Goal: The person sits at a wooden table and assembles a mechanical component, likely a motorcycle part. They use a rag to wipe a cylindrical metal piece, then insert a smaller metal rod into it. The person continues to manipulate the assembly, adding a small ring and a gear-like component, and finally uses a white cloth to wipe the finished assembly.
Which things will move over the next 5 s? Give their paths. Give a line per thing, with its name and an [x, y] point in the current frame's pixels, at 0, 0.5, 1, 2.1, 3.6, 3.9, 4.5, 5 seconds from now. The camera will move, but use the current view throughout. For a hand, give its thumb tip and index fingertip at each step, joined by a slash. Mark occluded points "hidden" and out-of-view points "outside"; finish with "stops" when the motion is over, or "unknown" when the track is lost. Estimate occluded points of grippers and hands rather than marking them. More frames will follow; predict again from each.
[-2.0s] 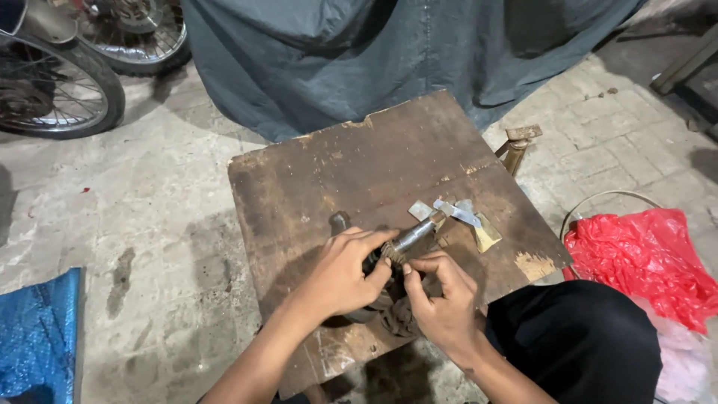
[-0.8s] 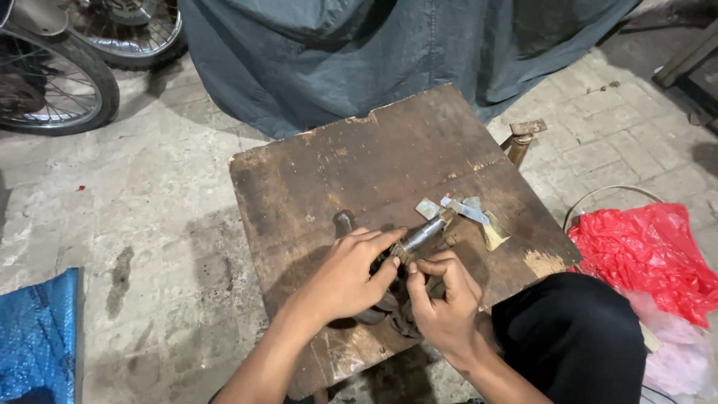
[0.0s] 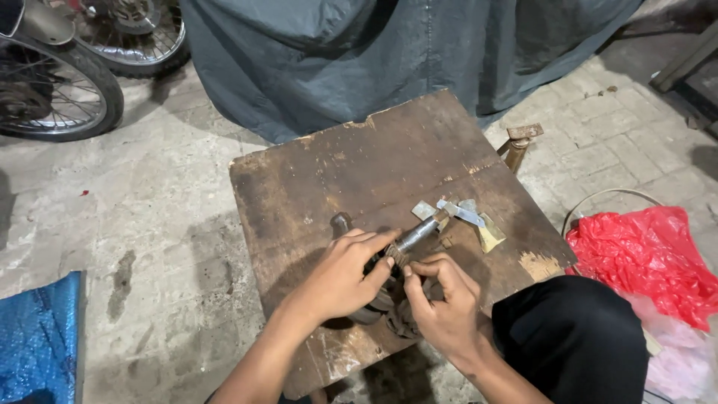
metal crankshaft with connecting rod: [376, 266] [378, 266] [378, 264] [378, 257] [370, 251] [394, 228] [408, 235] [428, 230]
small scrap of sandpaper: [397, 257] [398, 258] [396, 256] [446, 230] hidden hidden [445, 218] [449, 200]
left hand: [383, 261]/[397, 231] [383, 264]/[398, 232] [381, 262]/[397, 232] [426, 244]/[434, 209] [410, 158]/[389, 196] [405, 153]/[391, 187] [424, 220]/[409, 200] [453, 222]/[435, 212]
right hand: [410, 273]/[414, 273] [409, 274]/[412, 274] [403, 282]/[407, 281] [450, 239]/[449, 231] [432, 269]/[431, 263] [430, 270]/[428, 262] [448, 225]/[448, 220] [463, 223]/[448, 208]

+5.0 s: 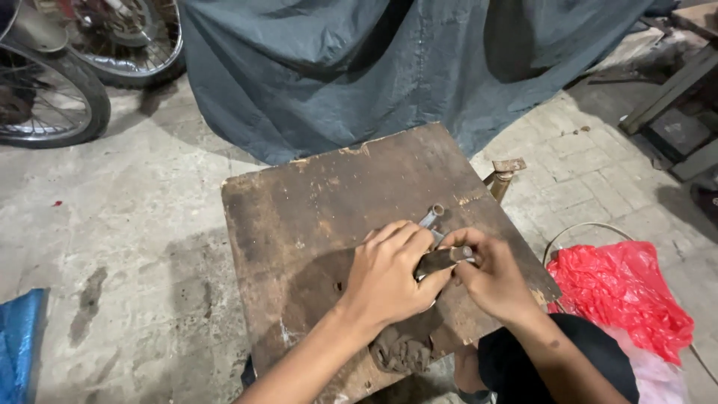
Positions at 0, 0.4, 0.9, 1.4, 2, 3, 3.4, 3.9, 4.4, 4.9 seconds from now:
metal crankshaft with connecting rod: [422, 269] [423, 258] [413, 257] [410, 255] [403, 257] [405, 258] [414, 259] [421, 255] [416, 256] [418, 274]
small scrap of sandpaper: [442, 239] [447, 224] [431, 222] [430, 213] [417, 215] hidden hidden hidden [441, 223] hidden
left hand: [447, 262]/[429, 251] [432, 246]/[427, 229] [429, 241]/[416, 229] [427, 242]/[405, 230] [420, 241]/[406, 229] [424, 249]/[406, 231] [430, 251]/[414, 236] [431, 249]/[420, 233] [424, 241]/[420, 220] [454, 269]/[427, 255]
right hand: [455, 262]/[440, 246] [458, 231]/[456, 221] [435, 227]/[434, 225] [436, 207]/[432, 204] [422, 208]/[421, 206] [429, 211]/[430, 209] [445, 219]/[449, 217] [452, 216]/[455, 214] [453, 223]/[452, 217] [445, 231]/[448, 231]

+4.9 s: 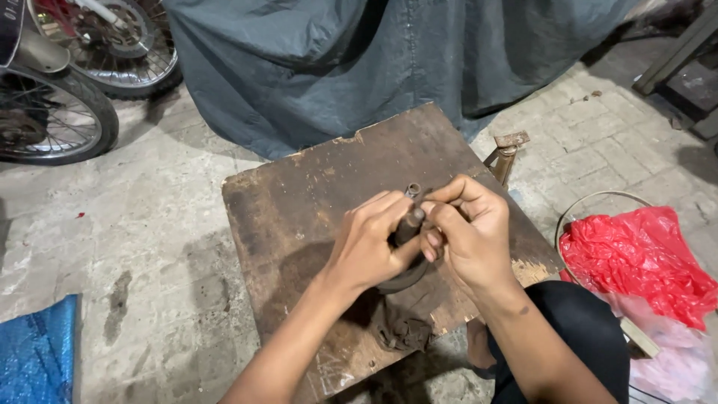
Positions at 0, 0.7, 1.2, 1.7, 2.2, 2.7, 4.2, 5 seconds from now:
metal crankshaft with connecting rod: [402, 245] [400, 239] [408, 236] [414, 237] stops
left hand: [436, 237]/[409, 226] [415, 222]/[429, 201] [422, 223]/[419, 193] [426, 227]/[418, 201] [423, 230]/[421, 199] [430, 231]/[435, 202] [424, 227]/[430, 205] [422, 231]/[428, 203]
right hand: [425, 201]/[429, 201] [425, 209]/[429, 209] [436, 200]/[439, 199] [445, 194]/[446, 192] [448, 204]/[453, 203] [450, 202]/[452, 198] [446, 204]/[450, 205] [454, 201]/[459, 204]

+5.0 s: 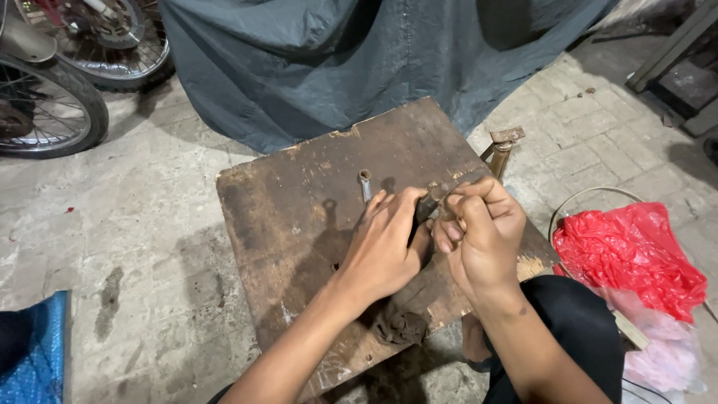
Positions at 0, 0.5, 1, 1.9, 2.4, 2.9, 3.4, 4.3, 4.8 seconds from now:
metal crankshaft with connecting rod: [413, 231] [409, 232] [399, 233] [394, 238] [393, 238] [395, 236] [395, 236] [384, 240] [389, 237]
small scrap of sandpaper: [442, 206] [436, 207] [421, 209] [417, 214] [415, 215] [419, 210] [420, 211] [401, 214] hidden
left hand: [420, 227]/[426, 199] [416, 230]/[422, 201] [411, 229]/[421, 203] [410, 229]/[407, 218] [409, 233]/[407, 223] [411, 230]/[408, 218] [409, 231]/[401, 221] [392, 233]/[390, 218] [396, 234]/[394, 212]
right hand: [453, 196]/[459, 200] [447, 199]/[451, 200] [432, 203]/[434, 196] [428, 202]/[427, 196] [426, 203]/[424, 198] [429, 200]/[428, 192] [434, 201]/[426, 193] [410, 216]/[414, 198] [413, 212]/[413, 197]

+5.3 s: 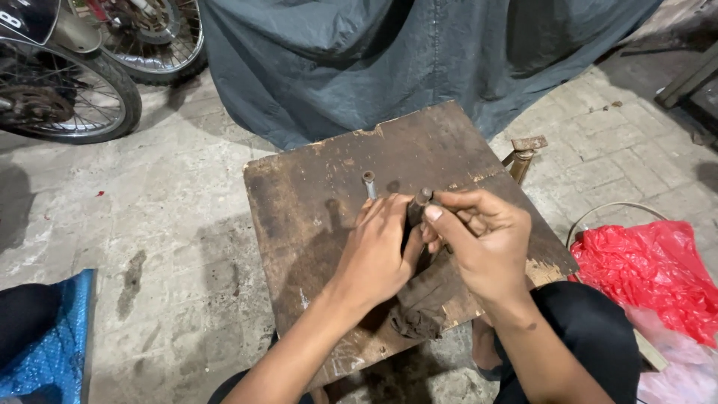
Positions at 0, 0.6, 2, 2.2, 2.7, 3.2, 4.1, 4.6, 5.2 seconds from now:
metal crankshaft with connecting rod: [408, 232] [414, 235] [411, 233] [412, 232] [410, 233] [412, 238] [422, 248] [418, 251] [400, 241]
small scrap of sandpaper: hidden hidden hidden hidden hidden hidden [450, 212] [435, 223] hidden
left hand: [421, 227]/[417, 204] [426, 227]/[416, 199] [428, 227]/[415, 200] [427, 228]/[416, 201] [425, 228]/[417, 201] [424, 229]/[419, 203] [435, 247]/[432, 229] [435, 251]/[432, 231] [427, 214]/[422, 225]
right hand: [434, 211]/[439, 196] [438, 205]/[447, 195] [438, 205]/[445, 194] [439, 204]/[446, 191] [436, 212]/[442, 200] [438, 214]/[442, 193] [464, 211]/[461, 206] [444, 222]/[440, 217] [411, 202]/[406, 192]

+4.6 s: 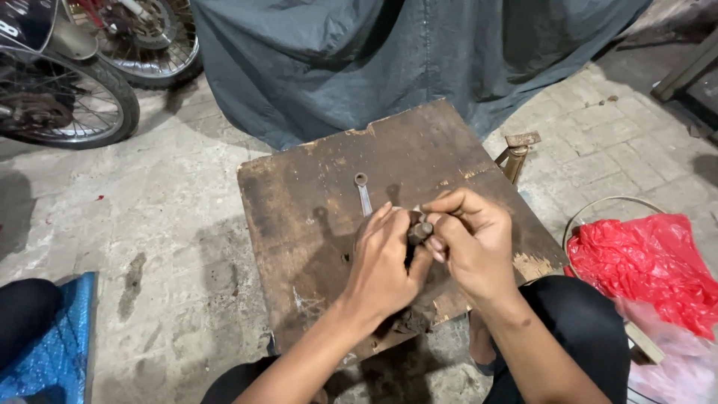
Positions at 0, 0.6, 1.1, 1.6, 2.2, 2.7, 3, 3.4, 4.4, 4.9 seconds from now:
metal crankshaft with connecting rod: [407, 247] [389, 238] [386, 231] [387, 227] [393, 232] [397, 234] [396, 234] [394, 232] [396, 233] [411, 228]
small scrap of sandpaper: [423, 219] hidden hidden hidden hidden [430, 199] hidden hidden hidden hidden
left hand: [424, 247]/[421, 227] [415, 211]/[411, 221] [402, 203]/[393, 221] [409, 199]/[405, 215] [408, 204]/[408, 224] [417, 197]/[401, 225] [409, 190]/[393, 221] [411, 190]/[393, 221] [413, 189]/[399, 223] [429, 211]/[416, 219]
right hand: [432, 217]/[428, 213] [398, 199]/[393, 189] [395, 182]/[390, 174] [402, 189]/[401, 185] [410, 192]/[413, 191] [438, 193]/[432, 185] [438, 235]/[430, 230] [428, 270]/[433, 259] [441, 204]/[439, 195] [441, 189]/[432, 203]

